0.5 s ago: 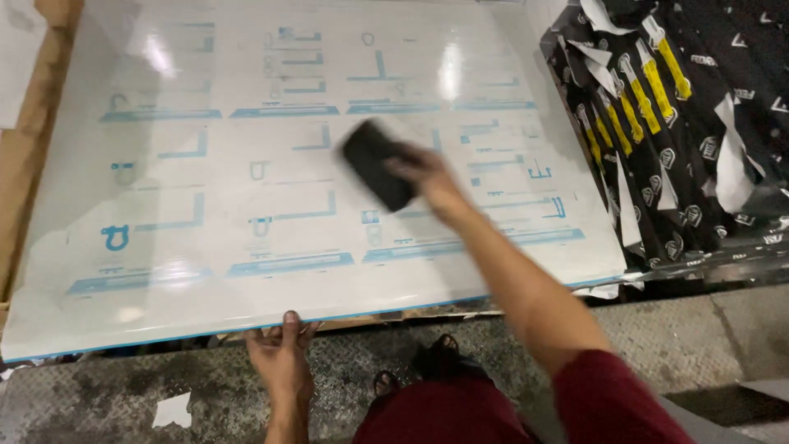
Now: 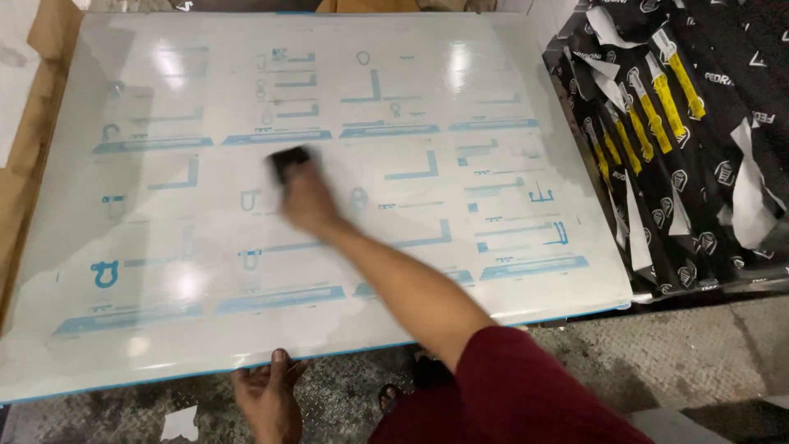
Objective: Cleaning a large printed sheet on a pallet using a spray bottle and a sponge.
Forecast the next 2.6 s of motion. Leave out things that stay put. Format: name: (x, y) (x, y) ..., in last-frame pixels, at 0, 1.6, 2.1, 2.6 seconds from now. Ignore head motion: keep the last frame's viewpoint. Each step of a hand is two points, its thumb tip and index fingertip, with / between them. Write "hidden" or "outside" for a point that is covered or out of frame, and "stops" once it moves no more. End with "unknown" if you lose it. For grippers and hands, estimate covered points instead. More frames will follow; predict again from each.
black sponge: (291, 168) (718, 314) hidden hidden
large white sheet with blue print: (303, 170) hidden (327, 156) (311, 182)
right hand: (305, 195)/(300, 180) (730, 331)/(732, 303) (561, 306)/(573, 287) (653, 333)/(651, 314)

